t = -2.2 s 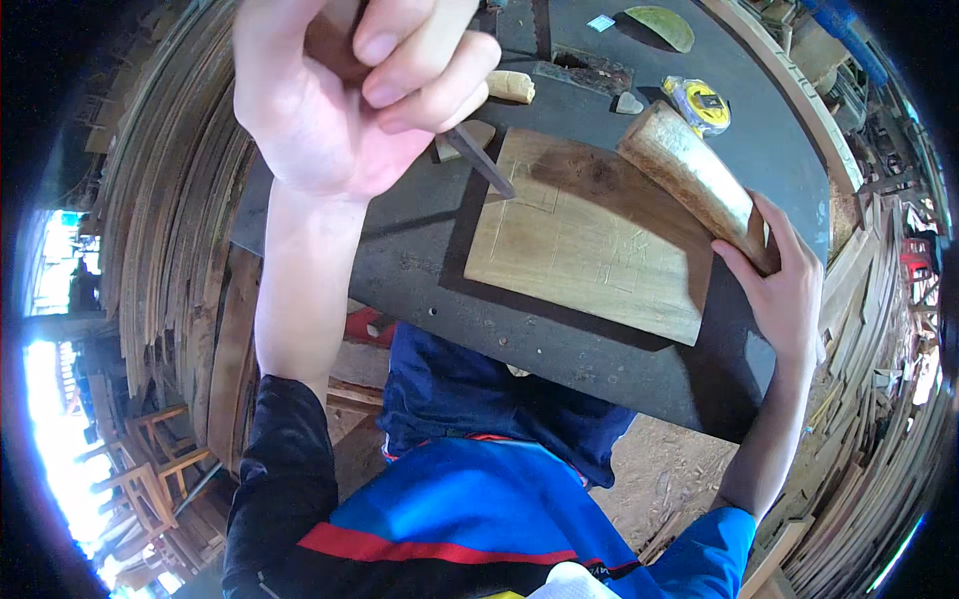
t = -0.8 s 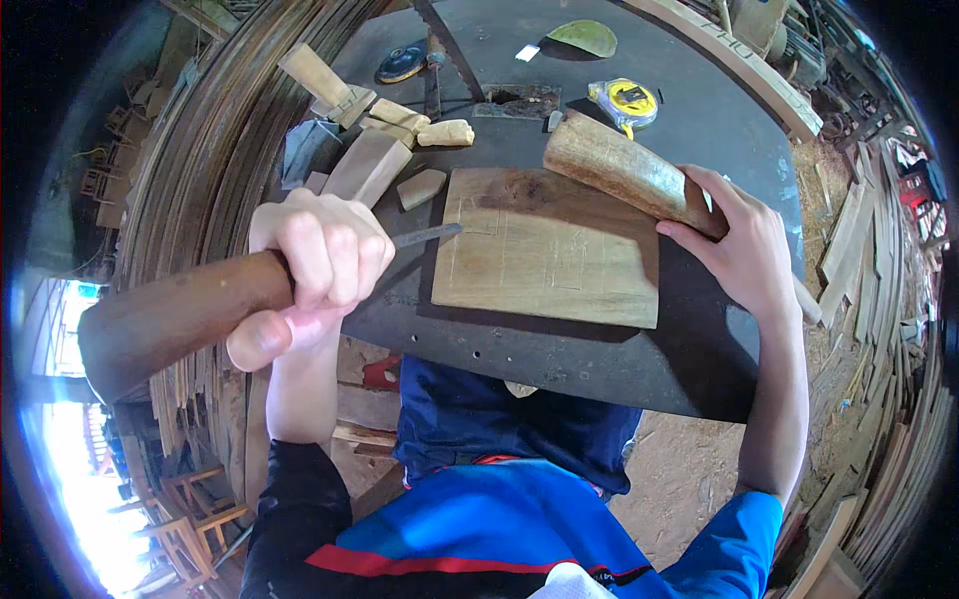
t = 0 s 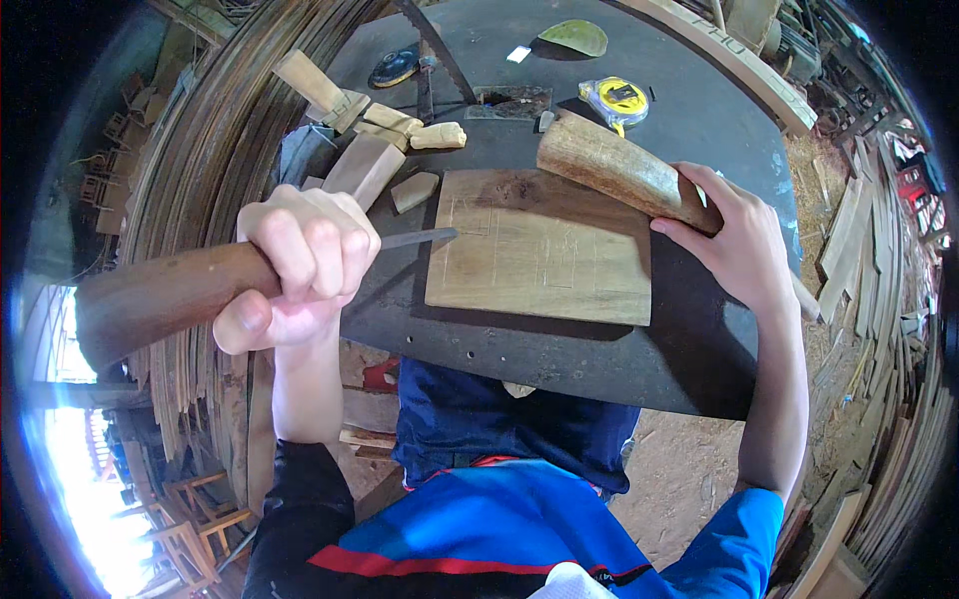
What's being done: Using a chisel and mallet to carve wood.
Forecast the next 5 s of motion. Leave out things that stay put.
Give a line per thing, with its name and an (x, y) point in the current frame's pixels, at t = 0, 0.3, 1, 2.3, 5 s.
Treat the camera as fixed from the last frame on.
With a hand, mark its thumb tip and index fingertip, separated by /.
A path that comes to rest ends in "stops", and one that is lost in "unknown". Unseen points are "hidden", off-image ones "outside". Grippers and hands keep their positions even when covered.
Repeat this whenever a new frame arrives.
wooden-handled chisel: (262, 273) (258, 254) (265, 176) (428, 66) (359, 109)
wooden club mallet: (659, 190) (659, 189) (657, 188) hidden (694, 183)
left hand: (249, 335)/(291, 296) (236, 312)/(293, 281) (241, 147)/(287, 197) (491, 93)/(444, 132) (279, 43)/(326, 84)

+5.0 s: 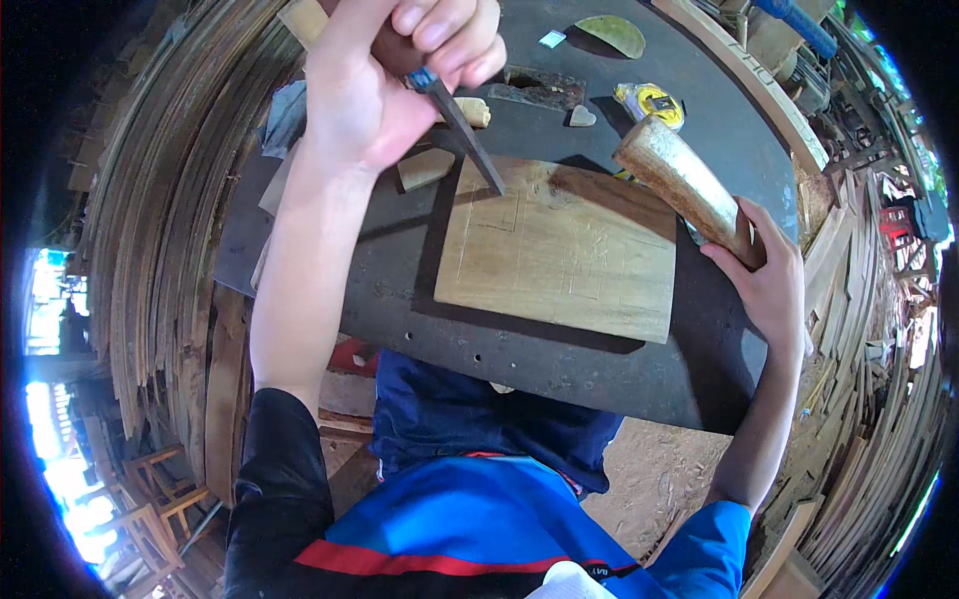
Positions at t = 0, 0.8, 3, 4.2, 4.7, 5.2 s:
wooden-handled chisel: (412, 67) (392, 41) (530, 5) outside (453, 5) (451, 3)
left hand: outside/(374, 28) outside/(384, 34) (617, 48)/(539, 55) outside/(439, 5) outside/(460, 11) outside/(452, 12)

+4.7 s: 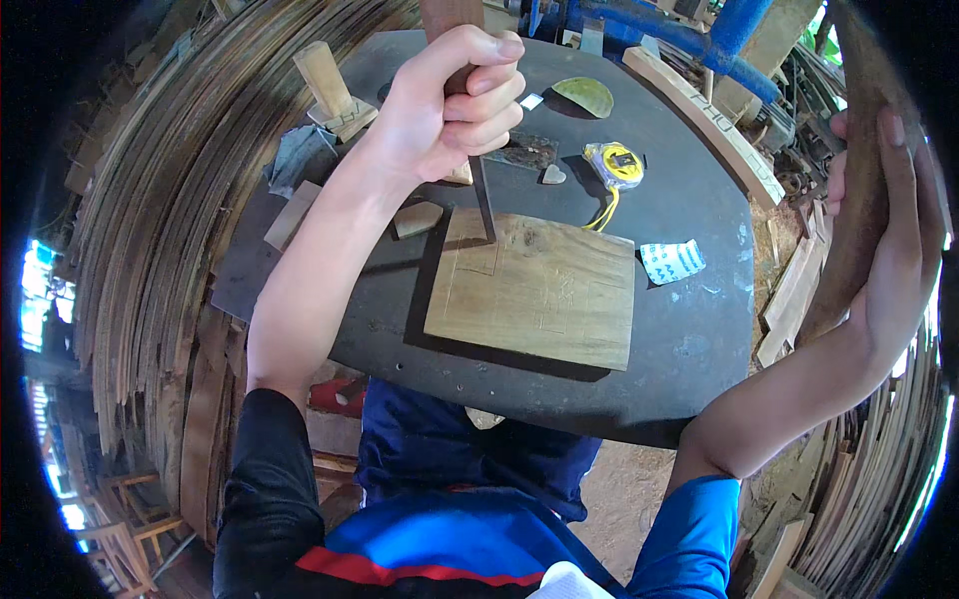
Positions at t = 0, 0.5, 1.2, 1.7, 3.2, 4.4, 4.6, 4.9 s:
wooden-handled chisel: (460, 82) (459, 80) (486, 97) (479, 94) (577, 100) (400, 130) (303, 213) (274, 234)
wooden club mallet: (869, 142) (876, 163) (856, 153) (852, 157) (776, 44) (753, 162) (668, 218) (683, 228)
left hand: (507, 40)/(465, 88) (507, 48)/(459, 88) (523, 73)/(475, 106) (527, 69)/(473, 98) (642, 143)/(586, 142) (455, 133)/(419, 163) (327, 181)/(327, 224) (265, 214)/(284, 245)

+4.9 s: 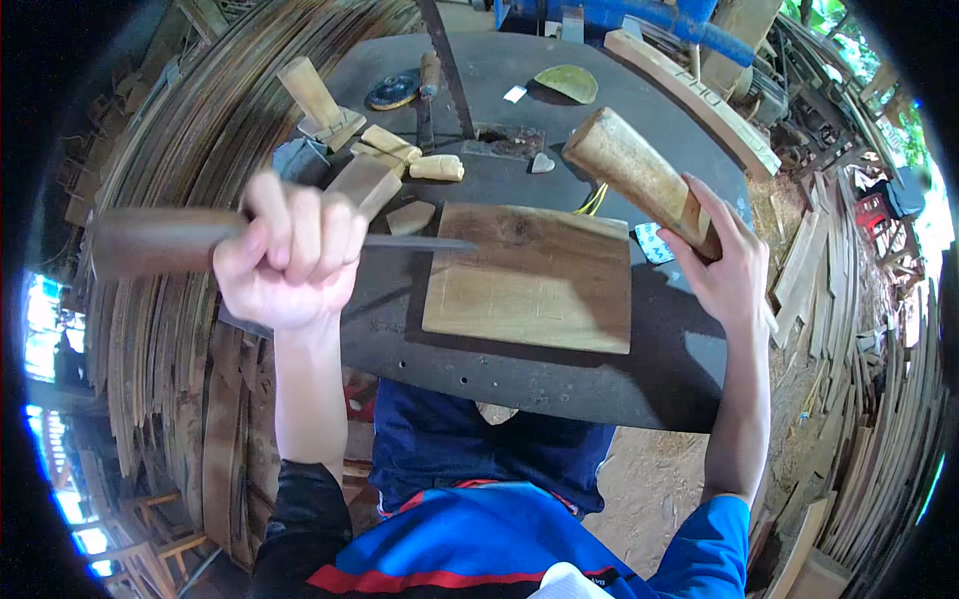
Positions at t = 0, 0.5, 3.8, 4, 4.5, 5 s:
wooden-handled chisel: (262, 241) (425, 144) (459, 99) (331, 215) (326, 237) (421, 125)
wooden club mallet: (671, 202) (673, 189) (833, 101) (708, 147) (686, 184) (679, 190)
left hand: (252, 223)/(273, 251) (444, 63)/(441, 92) (513, 68)/(500, 101) (382, 187)/(380, 219) (304, 201)/(329, 226) (371, 45)/(378, 96)
right hand: (665, 232)/(692, 176) (674, 225)/(699, 176) (818, 132)/(809, 116) (701, 189)/(734, 139) (683, 217)/(710, 178) (673, 221)/(701, 183)

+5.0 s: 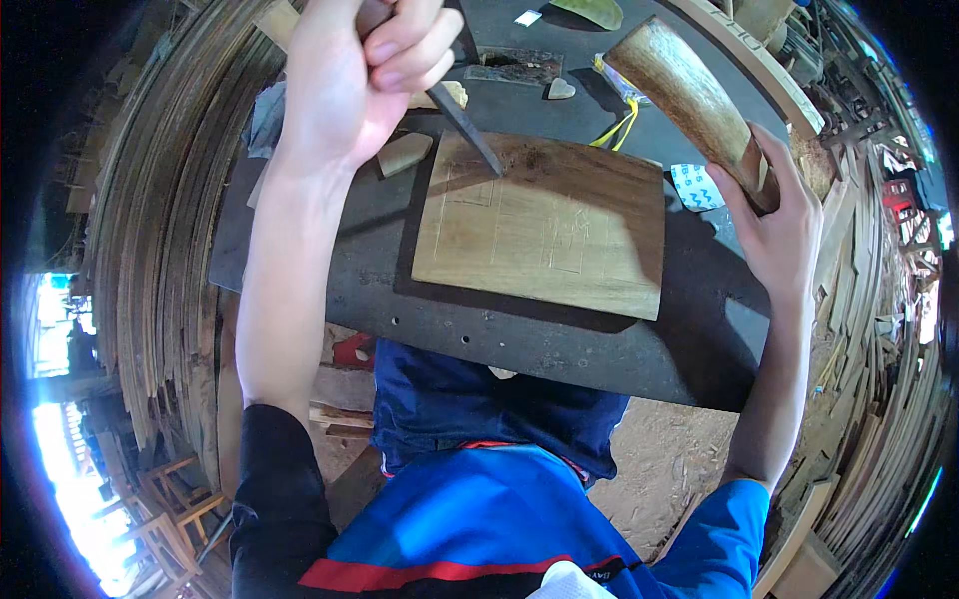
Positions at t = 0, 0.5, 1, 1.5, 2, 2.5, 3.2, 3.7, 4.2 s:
wooden-handled chisel: (387, 37) outside (383, 10) (288, 160) (310, 135) (379, 164) (342, 158) (382, 56) (459, 13)
wooden club mallet: (719, 132) (701, 151) (694, 161) (684, 174) (682, 175) (678, 166) (677, 160) (679, 161) (683, 166)
left hand: outside/(328, 11) outside outside/(422, 14) (294, 93)/(302, 137) (352, 78)/(342, 108) (477, 138)/(450, 169) (426, 118)/(402, 159) (473, 22)/(442, 59) outside/(516, 28)
right hand: (712, 167)/(745, 127) (702, 181)/(735, 142) (684, 185)/(712, 141) (666, 189)/(692, 150) (661, 191)/(687, 149) (665, 190)/(692, 148) (673, 185)/(702, 146) stops

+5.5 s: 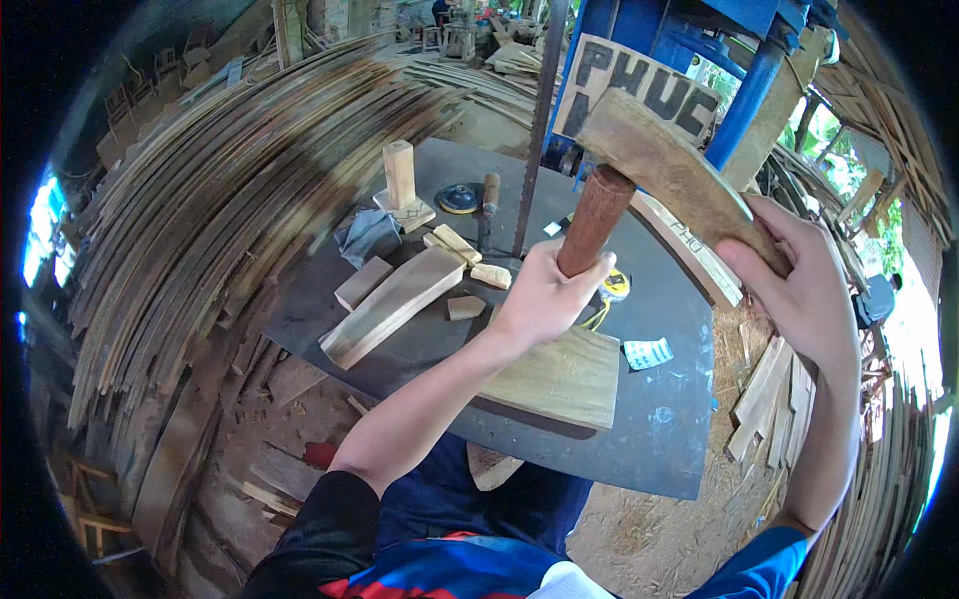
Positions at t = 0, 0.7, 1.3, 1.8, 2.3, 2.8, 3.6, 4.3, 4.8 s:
wooden-handled chisel: (574, 261) (553, 254) (418, 366) (425, 266) (445, 302) (457, 258) (460, 237) (428, 255) (442, 255)
wooden club mallet: (716, 207) (696, 220) (644, 328) (639, 332) (638, 341) (630, 344) stops
left hand: (616, 265)/(595, 289) (594, 250)/(577, 275) (414, 342)/(420, 345) (383, 210)/(415, 224) (489, 309)/(460, 276) (501, 245)/(497, 250) (493, 230)/(482, 243) (420, 209)/(415, 242) (441, 216)/(430, 244)
right hand: (735, 243)/(745, 218) (698, 267)/(726, 219) (638, 346)/(664, 305) (635, 351)/(658, 317) (634, 359)/(656, 327) (627, 361)/(648, 328) stops

